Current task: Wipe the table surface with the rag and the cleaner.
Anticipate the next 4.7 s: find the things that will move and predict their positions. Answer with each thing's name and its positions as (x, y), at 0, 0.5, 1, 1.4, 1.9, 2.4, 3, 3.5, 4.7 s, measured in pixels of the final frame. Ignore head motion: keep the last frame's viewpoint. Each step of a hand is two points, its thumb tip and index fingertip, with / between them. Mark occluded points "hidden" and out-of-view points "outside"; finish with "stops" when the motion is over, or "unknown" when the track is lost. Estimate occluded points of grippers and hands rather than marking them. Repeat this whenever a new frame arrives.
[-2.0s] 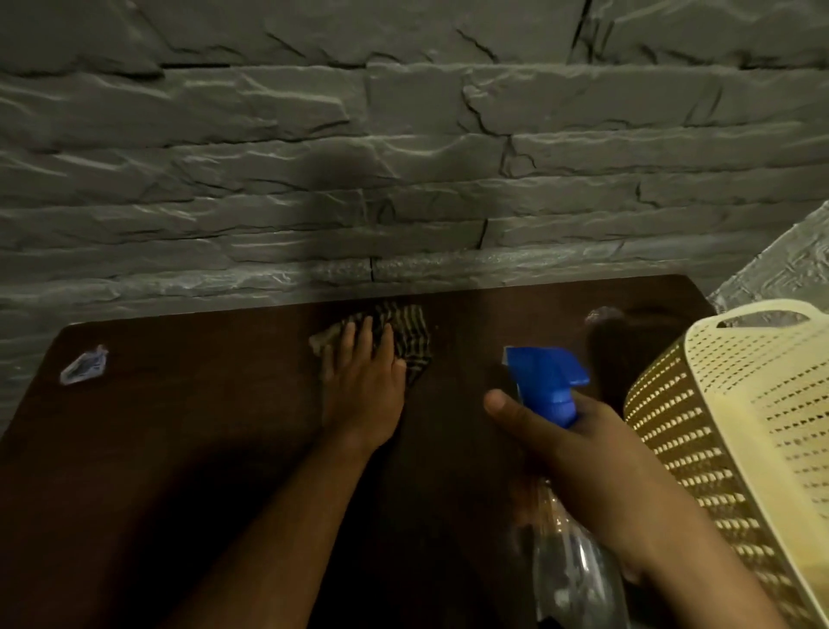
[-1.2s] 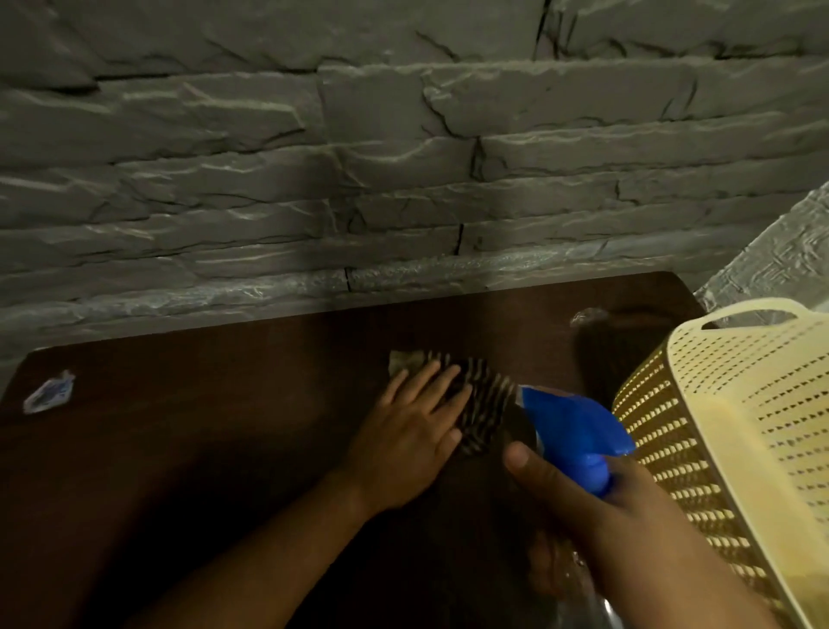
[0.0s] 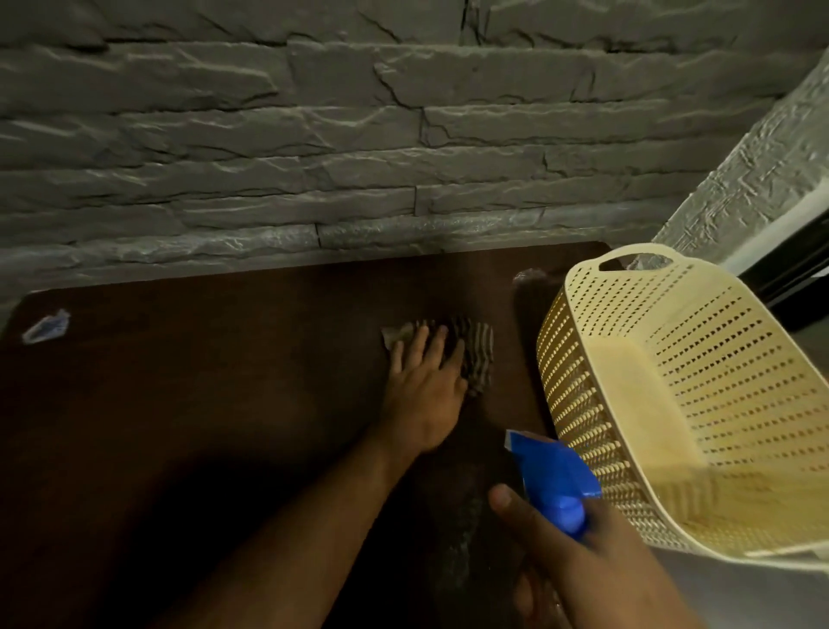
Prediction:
striped checked rag: (444, 351) (370, 348) (335, 458) (454, 529) (503, 591) (460, 530) outside outside outside
clear spray bottle with blue nozzle: (566, 564) outside outside outside outside outside outside outside outside
left hand: (463, 374)/(459, 337) (386, 362)/(372, 329) (353, 457)/(333, 414) (472, 524)/(455, 463) outside/(514, 553) (479, 535)/(473, 473) outside outside/(424, 558) (361, 625)/(338, 556)
right hand: (485, 485)/(502, 473) (535, 624)/(555, 626) outside outside outside outside outside outside outside

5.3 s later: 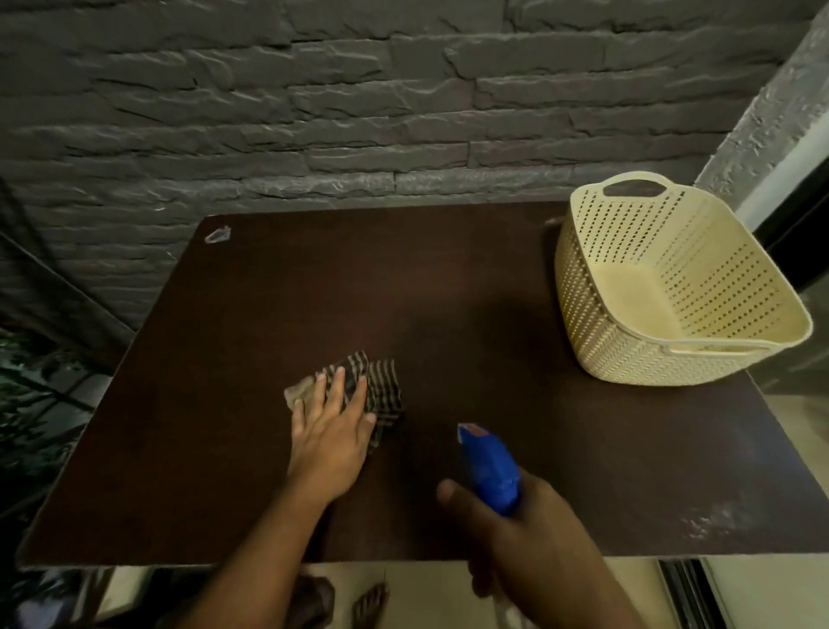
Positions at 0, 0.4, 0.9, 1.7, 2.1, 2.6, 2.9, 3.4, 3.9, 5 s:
striped checked rag: (352, 392) (348, 290) (363, 281) (409, 431) (411, 436) (420, 440) stops
clear spray bottle with blue nozzle: (504, 545) (433, 323) (416, 253) (569, 320) (564, 340) (568, 332) stops
cream perforated plastic basket: (670, 285) (670, 285) (670, 285) (670, 285) (670, 285) (670, 285) (656, 283) (644, 294) (533, 155) (204, 225)
left hand: (368, 399)/(358, 365) (354, 279)/(347, 259) (363, 267)/(355, 247) (438, 506)/(428, 428) (450, 420)/(432, 368) (535, 254)/(523, 229) (611, 230)/(582, 196) (594, 275)/(578, 211) (458, 161)/(467, 106) (118, 232)/(133, 213)
right hand: (427, 466)/(455, 479) (366, 244)/(389, 265) (383, 177)/(403, 197) (540, 264)/(549, 246) (541, 299)/(566, 257) (683, 286)/(680, 235) (755, 245)/(767, 204) (781, 274)/(761, 238) (645, 129)/(624, 97) (258, 212)/(264, 197)

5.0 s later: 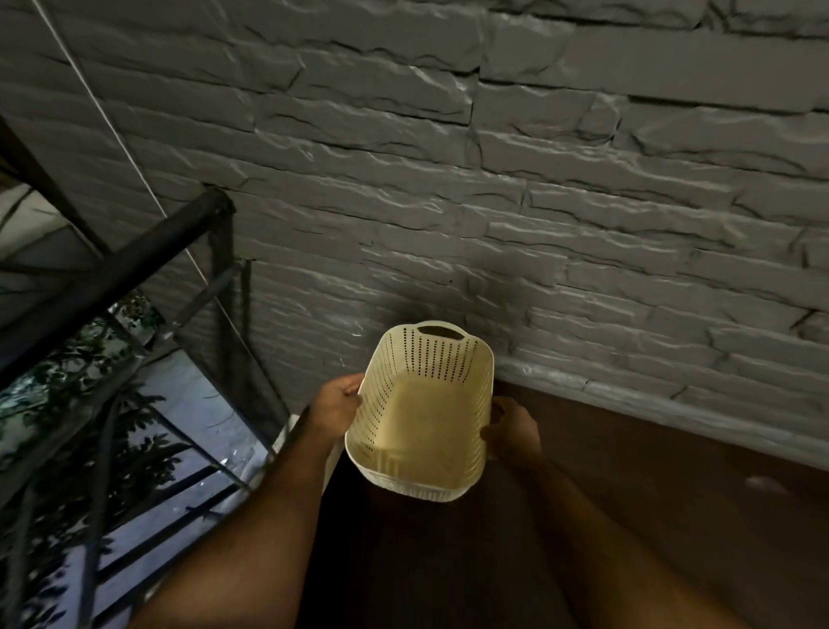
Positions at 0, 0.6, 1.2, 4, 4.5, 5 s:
striped checked rag: outside outside outside hidden (615, 564) (604, 498)
cream perforated plastic basket: (422, 412) (422, 400) (393, 390) stops
left hand: (357, 409)/(368, 387) (393, 369)/(389, 352) (691, 620)/(685, 583) unknown
right hand: (487, 435)/(487, 408) (516, 412)/(524, 387) outside unknown

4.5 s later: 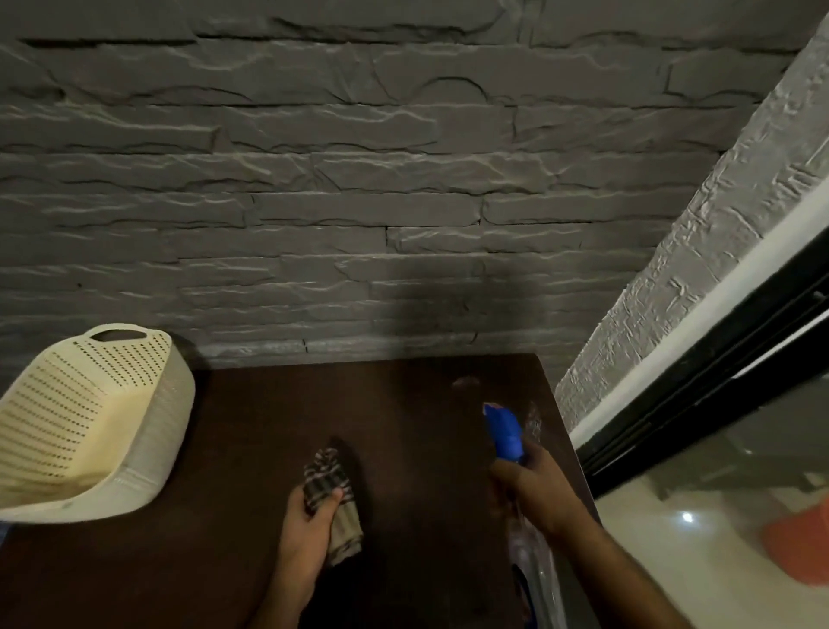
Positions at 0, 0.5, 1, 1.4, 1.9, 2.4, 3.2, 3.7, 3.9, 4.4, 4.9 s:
striped checked rag: (333, 506) (340, 445) (311, 427) (328, 420) (454, 404) (436, 373) (443, 442) (449, 439) (389, 368) (377, 373) (344, 392)
clear spray bottle with blue nozzle: (522, 519) (479, 473) (520, 461) (484, 507) (514, 442) (534, 439) (532, 453) (511, 470) (513, 476) (507, 522) (455, 579)
left hand: (335, 490)/(327, 483) (355, 433)/(335, 418) (329, 415)/(305, 397) (344, 409)/(319, 388) (464, 407)/(463, 381) (444, 377)/(442, 353) (447, 447)/(455, 415) (437, 430)/(446, 400) (399, 383)/(395, 357) (382, 383)/(378, 358) (357, 407)/(347, 382)
right hand: (489, 476)/(490, 459) (444, 416)/(445, 411) (484, 419)/(483, 420) (450, 476)/(453, 460) (480, 405)/(482, 408) (509, 411)/(503, 408) (512, 429)/(501, 419) (479, 447)/(477, 431) (476, 443)/(480, 436) (465, 484)/(472, 470) (433, 563)/(432, 523)

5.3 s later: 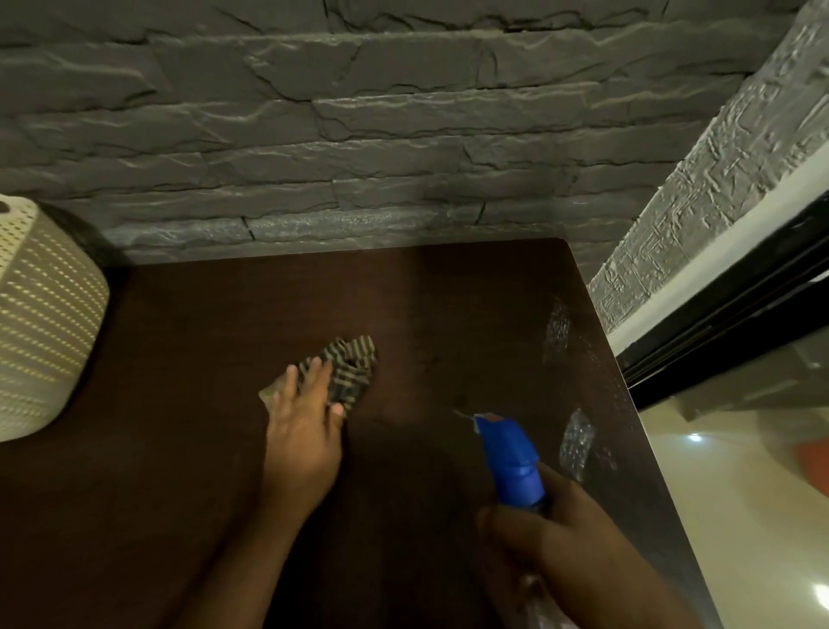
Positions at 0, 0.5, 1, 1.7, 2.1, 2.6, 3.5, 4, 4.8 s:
striped checked rag: (326, 375) (393, 290) (424, 277) (439, 275) (369, 425) (454, 475) (323, 432) (296, 478) (404, 452)
clear spray bottle with blue nozzle: (531, 551) (519, 460) (501, 389) (523, 430) (575, 572) outside outside outside outside
left hand: (343, 407)/(330, 362) (403, 299)/(392, 270) (429, 284)/(430, 257) (444, 282)/(444, 255) (361, 437)/(372, 394) (446, 504)/(451, 450) (324, 448)/(321, 402) (306, 507)/(296, 453) (427, 484)/(418, 434)
right hand: (469, 523)/(484, 479) (460, 433)/(478, 409) (450, 360)/(463, 348) (470, 408)/(490, 368) (500, 545)/(523, 484) outside outside outside outside

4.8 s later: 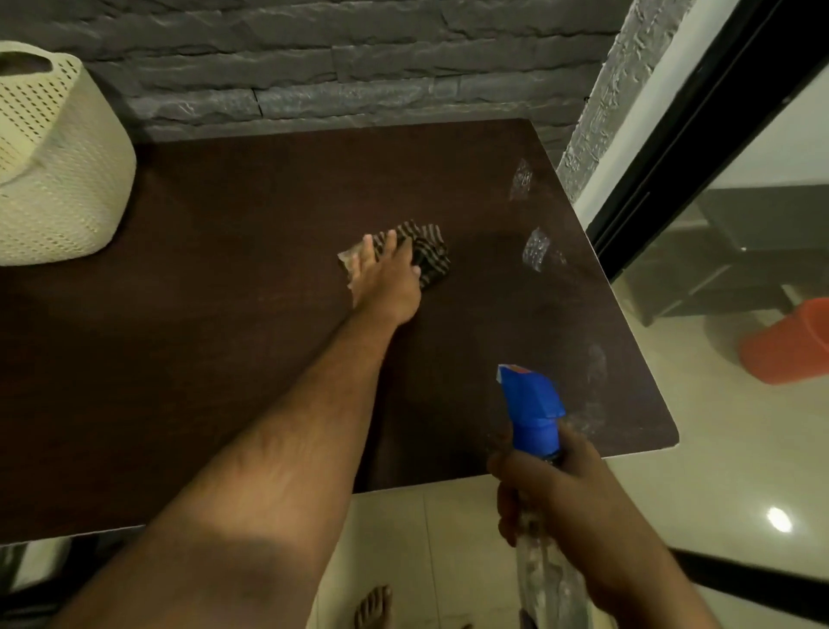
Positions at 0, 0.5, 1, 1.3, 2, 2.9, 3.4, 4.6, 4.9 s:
striped checked rag: (402, 254) (348, 273) (432, 383) (416, 350) (439, 330) (425, 295) (437, 211) (385, 155) (385, 155)
clear spray bottle with blue nozzle: (544, 503) (549, 555) outside outside outside (517, 421) (547, 259) (583, 129) (591, 142)
left hand: (421, 274)/(412, 244) (356, 284)/(347, 256) (449, 413)/(442, 365) (425, 360)/(415, 323) (448, 338)/(440, 306) (433, 316)/(429, 279) (448, 214)/(440, 190) (396, 154)/(379, 139) (395, 155)/(378, 140)
right hand: (486, 466)/(493, 439) (487, 507)/(498, 473) (559, 624)/(566, 586) outside outside/(613, 609) (460, 408)/(469, 374) (499, 230)/(503, 215) (551, 92)/(558, 88) (554, 125)/(562, 116)

